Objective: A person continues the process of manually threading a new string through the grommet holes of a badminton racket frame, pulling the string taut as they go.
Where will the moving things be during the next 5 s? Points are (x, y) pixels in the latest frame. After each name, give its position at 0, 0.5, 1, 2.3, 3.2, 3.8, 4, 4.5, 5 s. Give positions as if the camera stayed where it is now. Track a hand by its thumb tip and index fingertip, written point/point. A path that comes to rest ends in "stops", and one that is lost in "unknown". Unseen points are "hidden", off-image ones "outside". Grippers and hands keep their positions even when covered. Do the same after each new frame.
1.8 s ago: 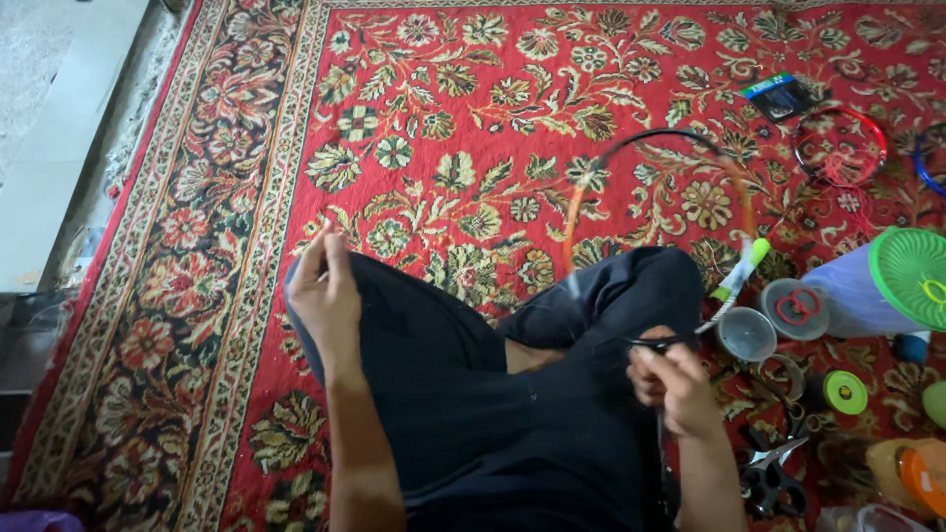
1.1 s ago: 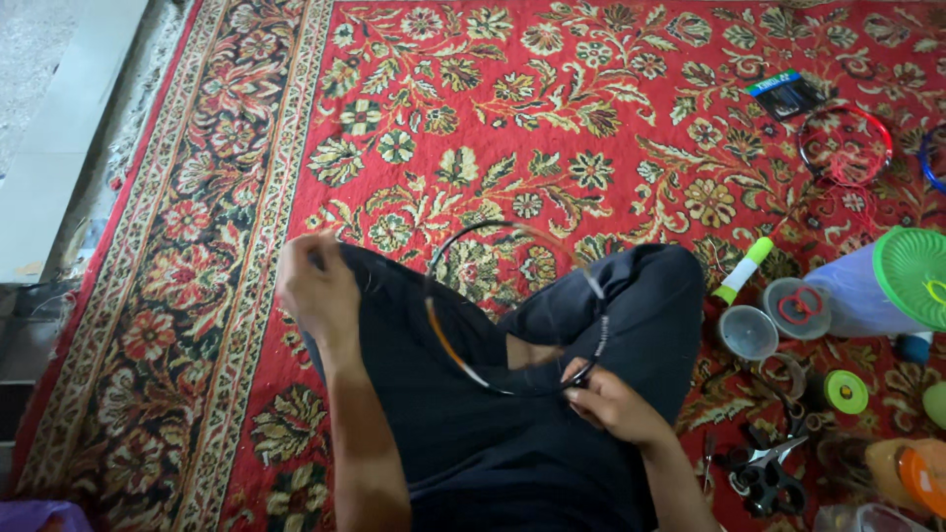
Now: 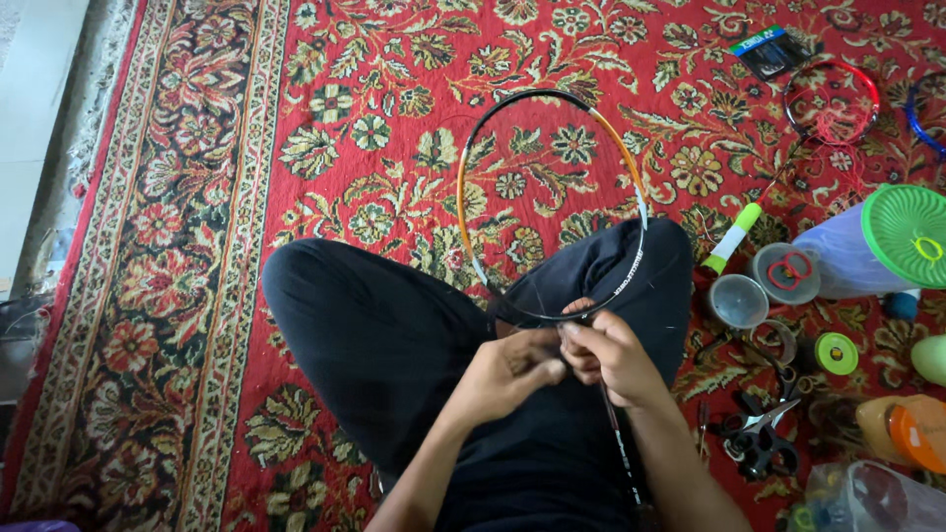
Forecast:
black and orange badminton racket: (553, 210) (644, 179) (565, 192) (589, 182) (614, 175) (601, 180) (591, 180) (568, 192) (593, 188)
thin racket string: (540, 318) (572, 303) (540, 303) (570, 315) (551, 306) (549, 315) (557, 317) (550, 324) (531, 311)
left hand: (561, 371)/(564, 340) (383, 309)/(396, 326) (549, 337)/(547, 305) (600, 369)/(596, 342) (476, 322)/(475, 292) (531, 329)/(536, 323) (546, 342)/(548, 315) (525, 329)/(525, 338) (465, 318)/(469, 319)
right hand: (567, 327)/(563, 314) (629, 296)/(624, 312) (578, 318)/(571, 307) (591, 313)/(586, 301) (610, 306)/(602, 297) (579, 320)/(583, 304) (570, 323)/(573, 316) (562, 330)/(585, 343) (583, 327)/(611, 338)

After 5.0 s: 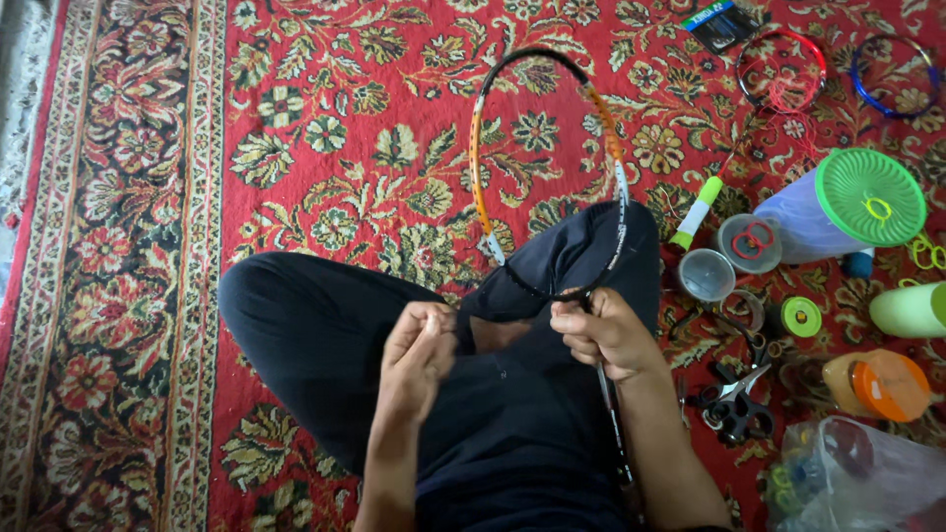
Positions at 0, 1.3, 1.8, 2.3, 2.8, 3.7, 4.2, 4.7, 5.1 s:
black and orange badminton racket: (550, 177) (548, 226) (537, 241) (636, 198) (504, 264) (574, 225) (511, 268) (540, 244) (567, 223)
thin racket string: (500, 307) (413, 205) (440, 223) (440, 215) (400, 239) (399, 227) (408, 233) (443, 225) (404, 226)
left hand: (432, 321)/(437, 322) (360, 197)/(369, 192) (375, 214)/(350, 185) (318, 240)/(296, 220) (391, 228)/(388, 239) (303, 238)/(307, 239) (399, 230)/(400, 230) (365, 222)/(343, 195) (322, 231)/(324, 234)
right hand: (552, 319)/(580, 328) (577, 327)/(558, 333) (566, 336)/(557, 347) (628, 303)/(635, 325) (546, 345)/(541, 357) (601, 317)/(585, 325) (554, 351)/(552, 361) (567, 337)/(557, 342) (594, 321)/(579, 326)

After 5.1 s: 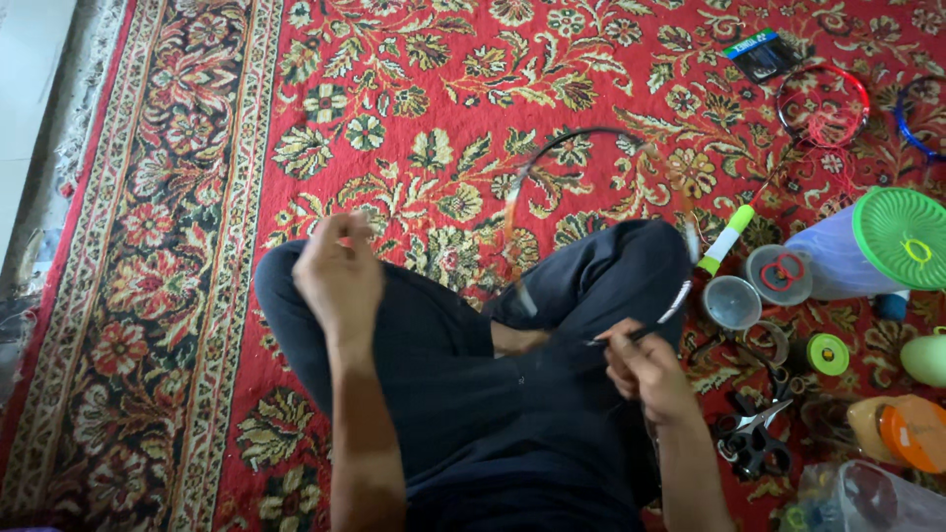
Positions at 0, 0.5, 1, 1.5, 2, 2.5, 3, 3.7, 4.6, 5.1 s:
black and orange badminton racket: (600, 236) (542, 265) (557, 255) (595, 238) (622, 229) (549, 261) (630, 225) (606, 233) (560, 253) (591, 240)
thin racket string: (443, 225) (444, 227) (463, 225) (497, 217) (444, 212) (463, 222) (451, 211) (445, 210) (466, 222) (426, 214)
left hand: (365, 222)/(368, 225) (436, 220)/(435, 220) (422, 207)/(405, 180) (386, 211)/(354, 184) (344, 206)/(358, 210) (471, 219)/(461, 182) (351, 215)/(353, 233) (366, 214)/(366, 232) (402, 214)/(395, 186) (344, 212)/(343, 222)
right hand: (619, 335)/(603, 339) (573, 355)/(568, 362) (582, 349)/(573, 358) (608, 337)/(596, 347) (624, 331)/(628, 351) (574, 345)/(590, 374) (628, 328)/(627, 346) (614, 330)/(607, 346) (582, 346)/(576, 360) (605, 336)/(599, 349)

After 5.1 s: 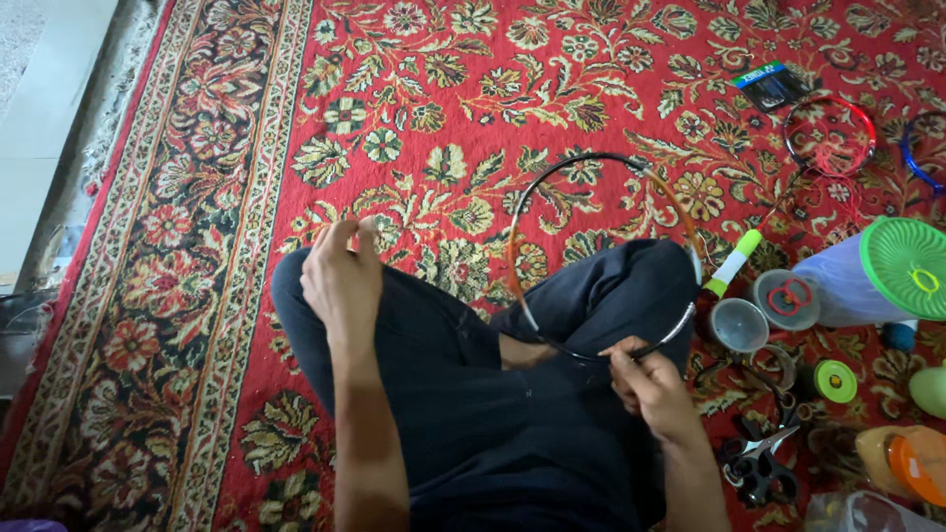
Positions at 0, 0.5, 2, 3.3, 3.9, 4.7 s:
black and orange badminton racket: (605, 257) (590, 264) (620, 254) (557, 280) (564, 270) (556, 281)
thin racket string: (446, 225) (454, 229) (458, 227) (460, 238) (503, 320) (507, 318)
left hand: (368, 220)/(365, 230) (399, 226)/(401, 235) (375, 229)/(371, 241) (450, 231)/(447, 228) (451, 222)/(459, 190) (462, 222)/(437, 255)
right hand: (616, 352)/(610, 364) (610, 355)/(595, 366) (629, 352)/(614, 354) (589, 372)/(581, 372) (586, 366)/(581, 374) (581, 371)/(587, 387)

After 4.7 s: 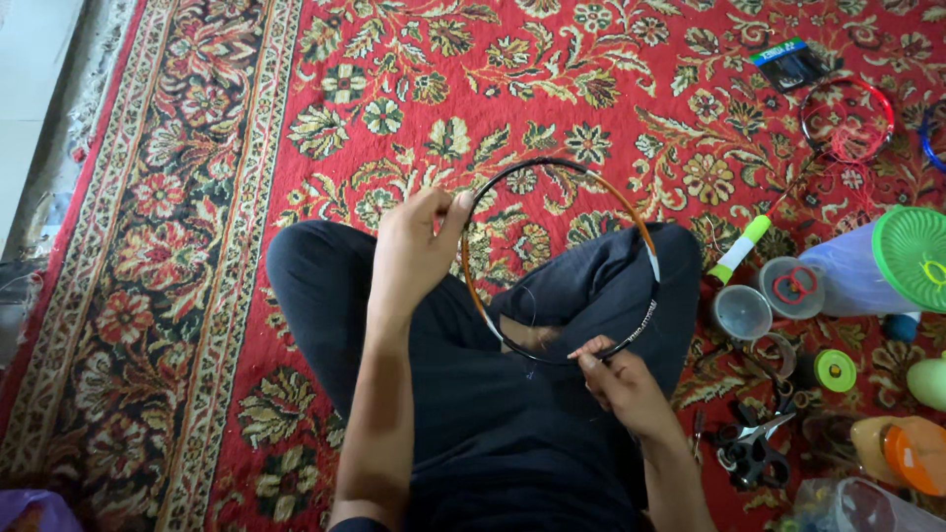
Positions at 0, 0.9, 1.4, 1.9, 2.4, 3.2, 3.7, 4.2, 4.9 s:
black and orange badminton racket: (560, 262) (567, 267) (613, 240) (642, 240) (561, 261) (578, 258) (544, 268) (567, 258) (582, 283)
thin racket string: (510, 299) (482, 217) (518, 214) (456, 195) (455, 210) (436, 196) (474, 202) (470, 200) (471, 215)
left hand: (466, 197)/(439, 231) (477, 207)/(462, 234) (424, 188)/(409, 162) (336, 185)/(337, 218) (406, 222)/(427, 208) (370, 188)/(360, 216) (474, 202)/(455, 236) (450, 188)/(452, 188) (431, 200)/(431, 221)
right hand: (583, 354)/(588, 371) (594, 362)/(585, 366) (621, 339)/(612, 354) (637, 338)/(630, 352) (587, 349)/(579, 358) (605, 342)/(600, 354) (577, 351)/(578, 368) (593, 333)/(601, 371) (617, 361)/(605, 371)

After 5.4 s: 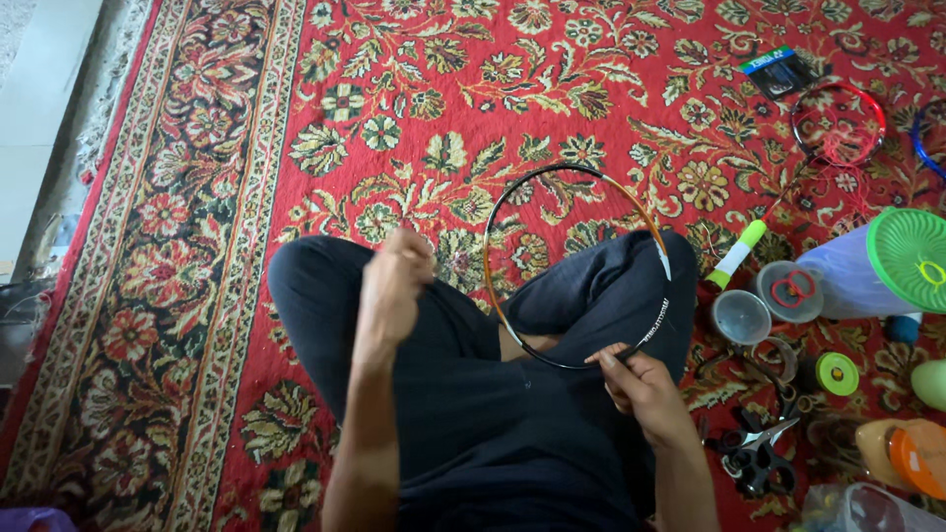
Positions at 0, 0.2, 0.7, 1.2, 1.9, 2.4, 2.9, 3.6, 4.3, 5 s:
black and orange badminton racket: (576, 267) (570, 269) (560, 270) (554, 270) (557, 274) (555, 274) (549, 276) (558, 249) (549, 243) (558, 233)
thin racket string: (458, 244) (465, 257) (455, 250) (450, 249) (453, 235) (455, 234) (455, 235) (492, 283) (525, 336) (542, 336)
left hand: (400, 244)/(428, 261) (431, 264)/(444, 256) (423, 251)/(432, 236) (440, 270)/(416, 250) (443, 229)/(453, 231) (451, 232)/(459, 229) (447, 225)/(456, 218) (514, 284)/(484, 242) (533, 335)/(510, 288) (546, 339)/(546, 332)
right hand: (604, 355)/(591, 366) (599, 358)/(584, 366) (585, 360)/(572, 368) (580, 358)/(567, 365) (584, 364)/(568, 368) (582, 366)/(567, 369) (578, 367)/(563, 372) (579, 348)/(570, 351) (573, 348)/(558, 348) (579, 339)/(567, 340)

